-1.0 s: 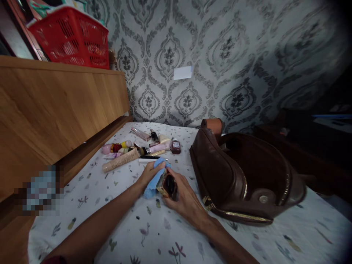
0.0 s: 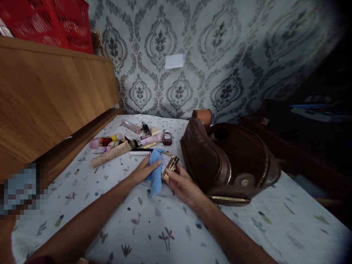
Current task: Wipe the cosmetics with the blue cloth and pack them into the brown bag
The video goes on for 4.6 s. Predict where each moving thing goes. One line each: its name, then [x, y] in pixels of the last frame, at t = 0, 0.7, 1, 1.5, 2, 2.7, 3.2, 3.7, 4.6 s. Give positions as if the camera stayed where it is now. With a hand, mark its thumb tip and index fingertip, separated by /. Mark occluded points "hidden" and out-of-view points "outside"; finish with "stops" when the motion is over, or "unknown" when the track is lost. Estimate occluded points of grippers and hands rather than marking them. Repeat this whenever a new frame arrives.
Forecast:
blue cloth: [156, 170] [152, 167] [153, 165] [151, 165] [146, 167] [148, 166] [152, 164] stops
square gold compact: [169, 166] [164, 170] [167, 162] [163, 163] [161, 162] [164, 171] [167, 163] [168, 161] [166, 164]
left hand: [162, 160]/[164, 159] [155, 152]/[156, 161] [154, 151]/[157, 158] [153, 152]/[154, 161] [152, 144]/[159, 151] [157, 155]/[156, 157] [154, 150]/[158, 155] [156, 154]/[157, 160] [153, 152]/[155, 158]
right hand: [166, 169]/[163, 154] [165, 167]/[161, 164] [171, 162]/[167, 158] [167, 165]/[164, 164] [164, 172]/[165, 161] [160, 174]/[158, 164] [163, 166]/[164, 167] [169, 163]/[164, 163] [165, 164]/[164, 164]

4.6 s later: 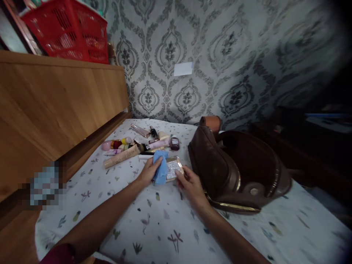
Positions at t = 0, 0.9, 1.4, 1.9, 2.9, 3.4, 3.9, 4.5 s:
left hand: [162, 157]/[163, 162] [166, 164]/[162, 163] [167, 165]/[163, 161] [170, 167]/[167, 161] [168, 166]/[163, 156] [169, 166]/[164, 155] [171, 167]/[164, 158] [174, 165]/[167, 159]

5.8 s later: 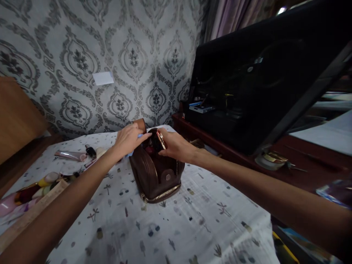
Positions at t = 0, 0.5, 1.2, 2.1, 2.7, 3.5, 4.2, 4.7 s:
blue cloth: [130, 154] [129, 149] [128, 144] [127, 146] [117, 163] [98, 194] [99, 193] [65, 189]
long beige tube: [33, 213] [33, 213] [33, 213] [33, 213] [33, 213] [33, 213] [33, 213] [25, 219]
left hand: [148, 134]/[142, 139] [144, 154]/[144, 155] [143, 155]/[145, 157] [143, 156]/[147, 159] [146, 145]/[149, 146] [104, 189]/[108, 185] [97, 196]/[97, 195] [69, 188]/[65, 185]
right hand: [160, 152]/[156, 137] [163, 154]/[157, 141] [160, 146]/[156, 140] [158, 147]/[153, 144] [158, 142]/[158, 144] [99, 227]/[101, 226] [94, 204]/[92, 204] [94, 206]/[92, 206]

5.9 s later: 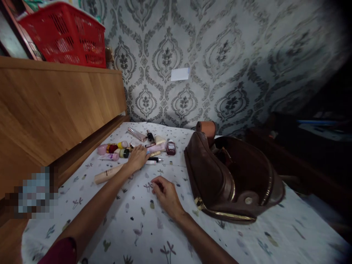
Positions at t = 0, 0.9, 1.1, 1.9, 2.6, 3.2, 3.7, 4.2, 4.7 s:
blue cloth: hidden [163, 157] [159, 173] [160, 171] [164, 167] [149, 159] [153, 158] [150, 155] [141, 152]
left hand: [150, 154]/[147, 152] [163, 159]/[162, 158] [172, 154]/[170, 152] [179, 154]/[173, 149] [164, 152]/[165, 148] [146, 145]/[148, 143] [150, 143]/[152, 140] [143, 145]/[147, 141] [135, 139]/[139, 137]

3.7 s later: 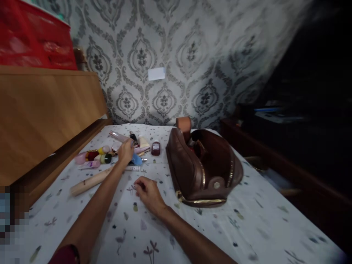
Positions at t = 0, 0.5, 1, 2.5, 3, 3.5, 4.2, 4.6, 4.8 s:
blue cloth: [136, 159] [133, 156] [124, 155] [84, 169] hidden hidden [82, 171] [78, 172] [78, 170]
left hand: [131, 144]/[133, 142] [125, 147]/[128, 143] [116, 143]/[120, 140] [92, 151]/[92, 155] unknown

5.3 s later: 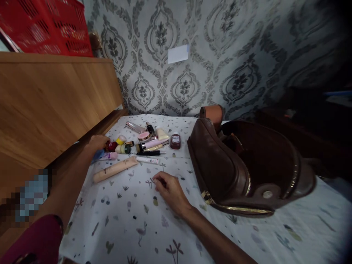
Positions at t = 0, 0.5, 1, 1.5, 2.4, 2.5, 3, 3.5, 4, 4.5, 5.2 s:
blue cloth: [99, 155] [113, 139] [124, 170] [143, 171] [152, 175] [155, 174] [157, 175] [148, 176] [147, 174] [152, 175] [148, 178]
small gold bottle: [110, 141] [118, 135] [154, 172] [152, 174] [160, 173] [162, 173] [162, 173] [157, 176] [158, 174] stops
left hand: [106, 145]/[109, 143] [118, 139]/[117, 136] [152, 179]/[154, 166] [145, 168]/[149, 158] [156, 177]/[159, 164] [158, 180]/[159, 164] [157, 180]/[161, 165] [150, 167]/[152, 171] [148, 164]/[152, 164] [160, 182]/[161, 169] [155, 173]/[159, 171]
right hand: [155, 180]/[152, 183] [156, 180]/[153, 183] [160, 172]/[159, 169] [158, 175]/[159, 173] [159, 173]/[162, 173] [159, 172]/[164, 173] [158, 172]/[163, 174] [158, 173]/[163, 177] [163, 170]/[167, 175] [164, 170]/[169, 177] [162, 173]/[164, 173]

